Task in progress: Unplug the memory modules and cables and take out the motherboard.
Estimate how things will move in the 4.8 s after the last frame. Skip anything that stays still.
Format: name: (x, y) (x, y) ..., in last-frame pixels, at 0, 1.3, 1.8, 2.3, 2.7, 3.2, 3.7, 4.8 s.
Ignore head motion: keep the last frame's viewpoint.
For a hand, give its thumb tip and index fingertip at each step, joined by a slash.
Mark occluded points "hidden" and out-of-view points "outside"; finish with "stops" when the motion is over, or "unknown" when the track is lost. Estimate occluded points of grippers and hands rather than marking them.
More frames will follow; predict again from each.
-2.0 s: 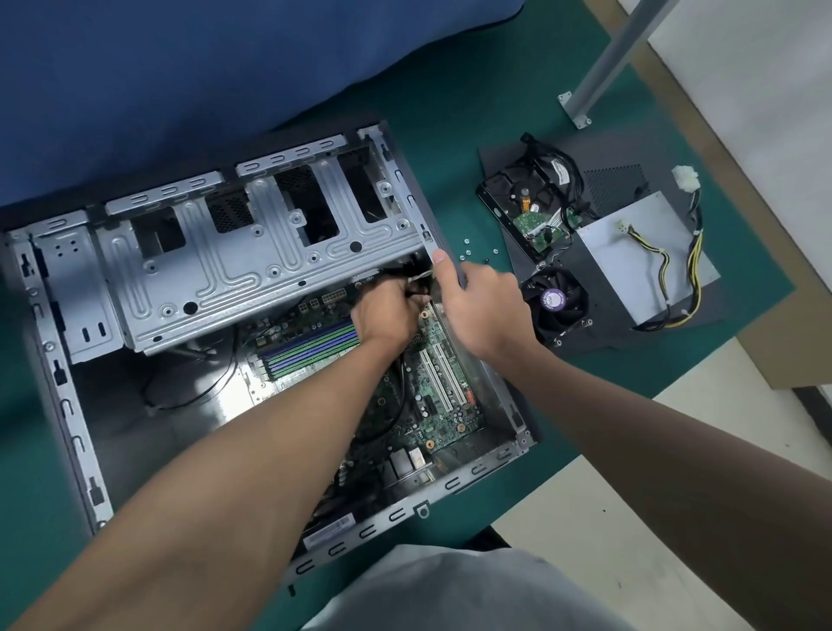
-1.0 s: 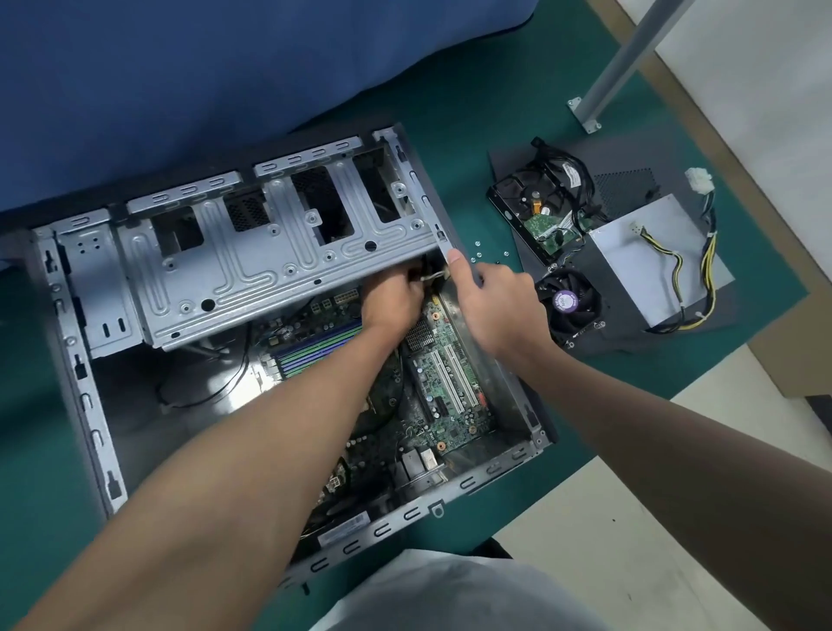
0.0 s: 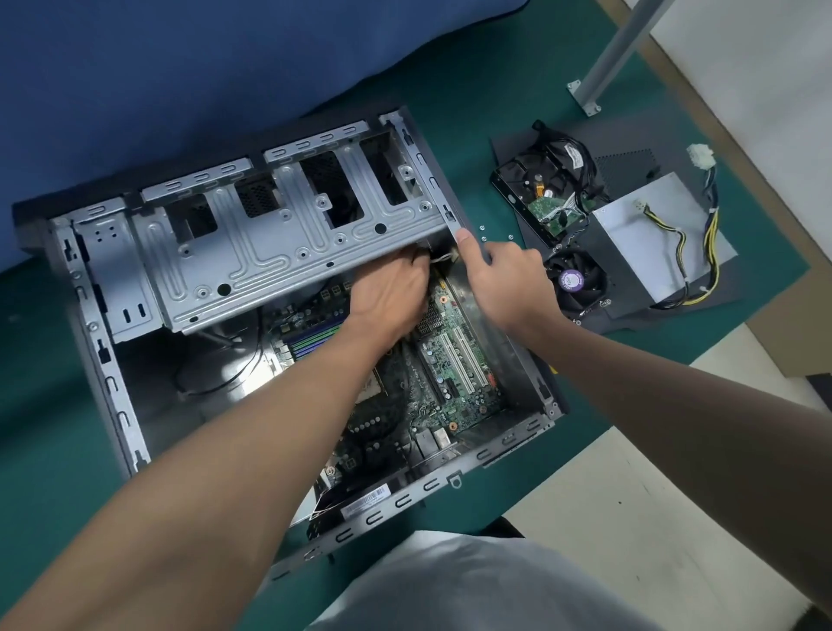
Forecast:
left hand: (405, 278)/(410, 266) (418, 269)/(414, 261) (414, 266)/(413, 265) (436, 300)/(432, 274) (421, 372)/(391, 337) (378, 402)/(371, 391) (377, 405)/(369, 368) (357, 404)/(360, 384)
right hand: (463, 228)/(481, 281) (462, 230)/(485, 278) (460, 227)/(481, 276) (465, 228)/(477, 268) (439, 369)/(426, 343) (423, 403)/(434, 406) (422, 396)/(437, 407) (463, 389)/(460, 396)

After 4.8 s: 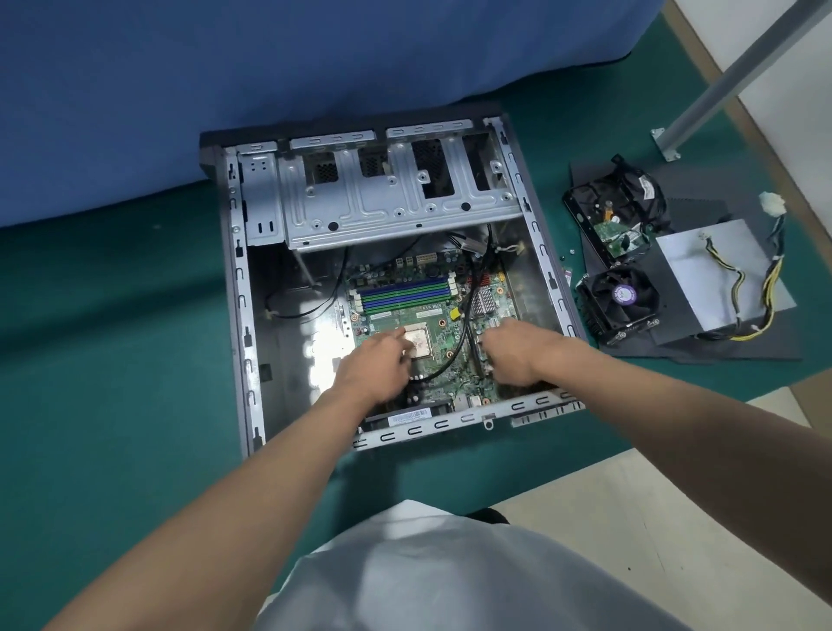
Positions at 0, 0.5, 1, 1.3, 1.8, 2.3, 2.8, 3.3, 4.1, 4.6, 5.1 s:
slim silver screwdriver: hidden hidden hidden hidden hidden hidden (553, 258) (531, 253) (456, 248) (377, 261) hidden
left hand: (408, 356)/(412, 343) (347, 334)/(345, 297) (349, 338)/(351, 297) (342, 336)/(350, 299) (340, 338)/(351, 300) (374, 317)/(354, 300) (458, 313)/(444, 275) (442, 317)/(438, 295) (368, 316)/(357, 281) (372, 309)/(354, 296) (371, 315)/(348, 293)
right hand: (505, 364)/(501, 367) (378, 294)/(378, 279) (354, 284)/(351, 288) (353, 283)/(359, 291) (381, 279)/(386, 289) (487, 323)/(472, 314) (572, 250)/(569, 251) (559, 271)/(546, 258) (459, 247)/(453, 246) (378, 264)/(382, 270) (360, 250)/(363, 263)

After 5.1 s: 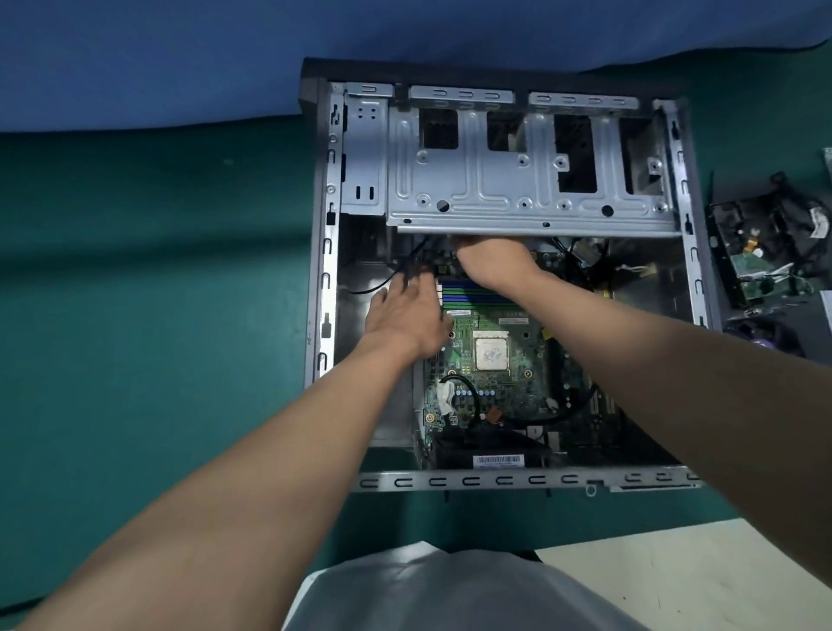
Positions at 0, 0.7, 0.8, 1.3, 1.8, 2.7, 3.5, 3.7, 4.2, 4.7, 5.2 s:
left hand: (450, 312)/(425, 279) (449, 319)/(427, 270) (449, 319)/(426, 271) (447, 322)/(427, 272) (445, 322)/(426, 270) (445, 323)/(425, 268) (442, 326)/(425, 270) stops
right hand: (454, 234)/(451, 248) (448, 230)/(445, 239) (449, 227)/(447, 234) (438, 229)/(444, 250) (437, 227)/(446, 249) (437, 230)/(440, 246) (441, 228)/(442, 245) (438, 229)/(436, 245) (432, 226)/(434, 242) (437, 224)/(442, 244) (437, 223)/(438, 239)

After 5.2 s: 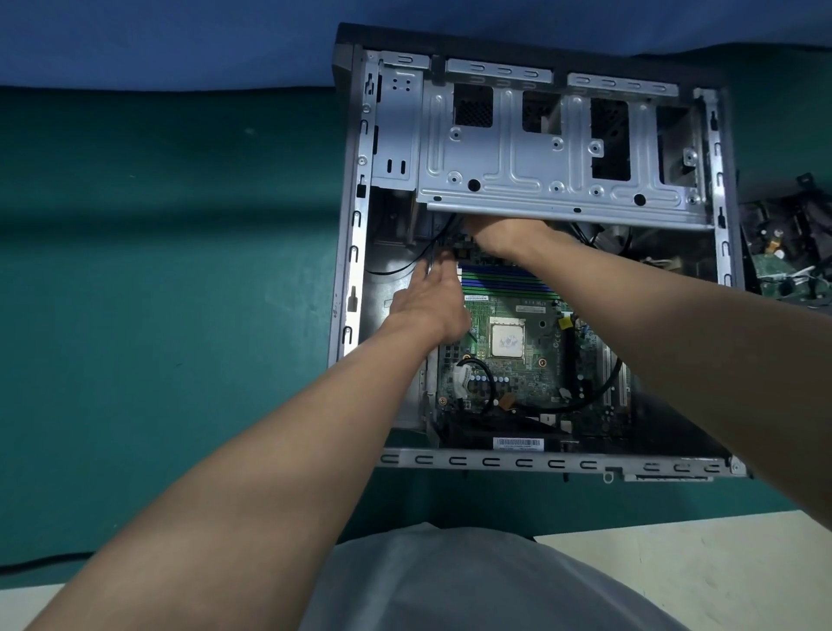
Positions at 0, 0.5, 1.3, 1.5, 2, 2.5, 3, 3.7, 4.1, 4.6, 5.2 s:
slim silver screwdriver: hidden hidden hidden hidden (501, 252) (627, 256) outside hidden hidden (699, 360) (706, 350)
green memory module with white label: hidden hidden hidden hidden hidden (765, 315) (733, 320) (704, 325) (706, 301) (699, 292) (699, 292)
left hand: (457, 311)/(444, 251) (457, 312)/(443, 250) (459, 309)/(445, 256) (460, 309)/(444, 257) (470, 252)/(456, 246) (544, 269)/(543, 261) outside (761, 328)/(716, 329) (758, 326)/(712, 334) (753, 328)/(712, 332) (726, 333)/(679, 339)
right hand: (460, 205)/(460, 222) (462, 202)/(467, 223) (462, 202)/(460, 217) (470, 210)/(466, 223) (520, 239)/(522, 255) (649, 230)/(635, 247) outside (701, 375)/(687, 371) (696, 350)/(679, 360) (694, 363)/(686, 377) (689, 325)/(681, 322)

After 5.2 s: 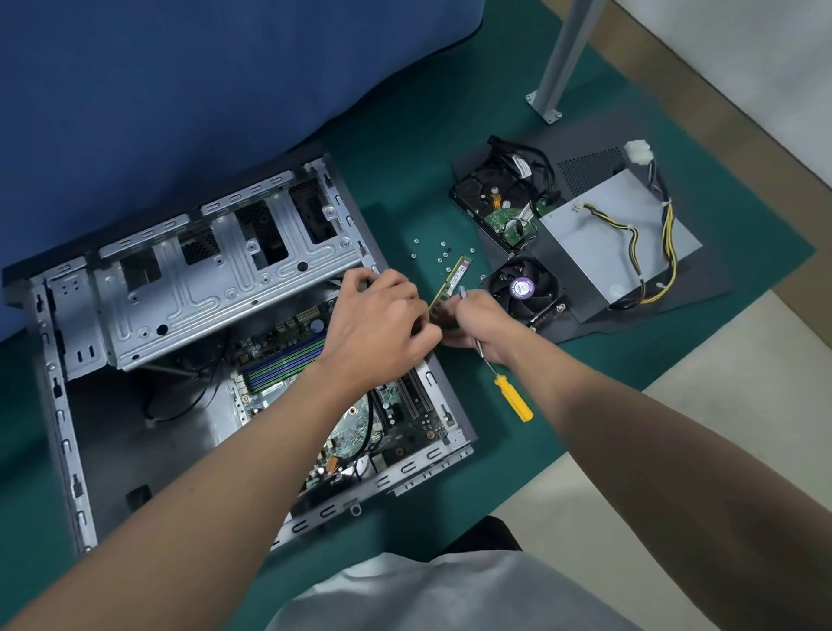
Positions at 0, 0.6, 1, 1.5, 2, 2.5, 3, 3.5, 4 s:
slim silver screwdriver: (469, 320) (352, 230) (298, 315) (338, 298) hidden hidden hidden hidden hidden
left hand: (423, 320)/(407, 339) (275, 304)/(255, 266) (217, 317)/(204, 262) (222, 314)/(214, 261) stops
right hand: (448, 308)/(436, 311) (340, 172)/(332, 252) (270, 311)/(289, 349) (338, 294)/(344, 304) (340, 298)/(348, 316) (335, 296)/(343, 319) (321, 300)/(342, 310) (330, 300)/(348, 304) (318, 290)/(343, 284)

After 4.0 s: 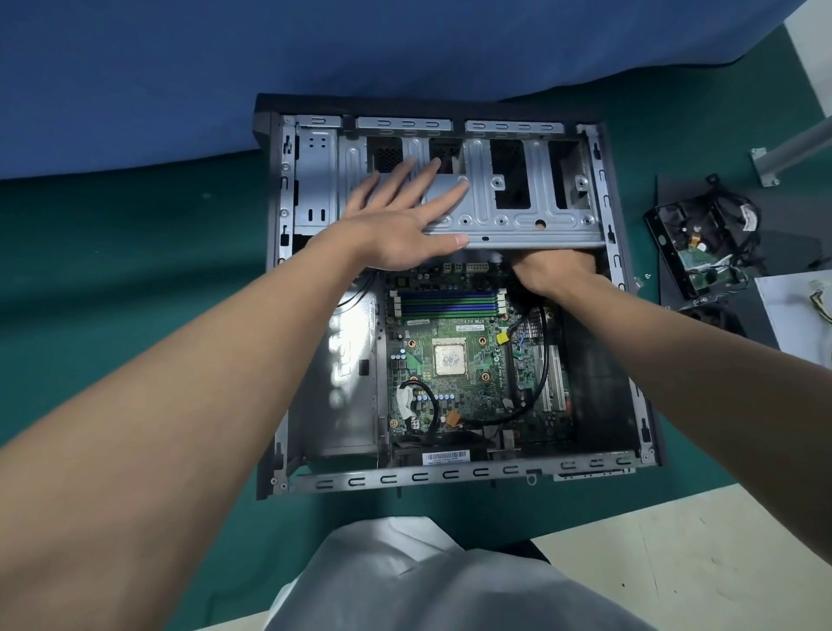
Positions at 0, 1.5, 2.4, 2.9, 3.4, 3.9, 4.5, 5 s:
slim silver screwdriver: hidden hidden hidden hidden hidden hidden (531, 289) (625, 290)
left hand: (466, 237)/(466, 179) (466, 237)/(466, 179) (466, 238)/(467, 179) (465, 238)/(466, 179) (465, 237)/(466, 178) (466, 238)/(467, 179) (465, 236)/(464, 180) (537, 250)/(548, 262)
right hand: (512, 250)/(526, 254) (519, 256)/(527, 256) (516, 247)/(524, 256) (524, 252)/(530, 263) (515, 246)/(526, 252) (524, 254)/(528, 269) (536, 274)/(537, 270) (643, 273)/(642, 266)

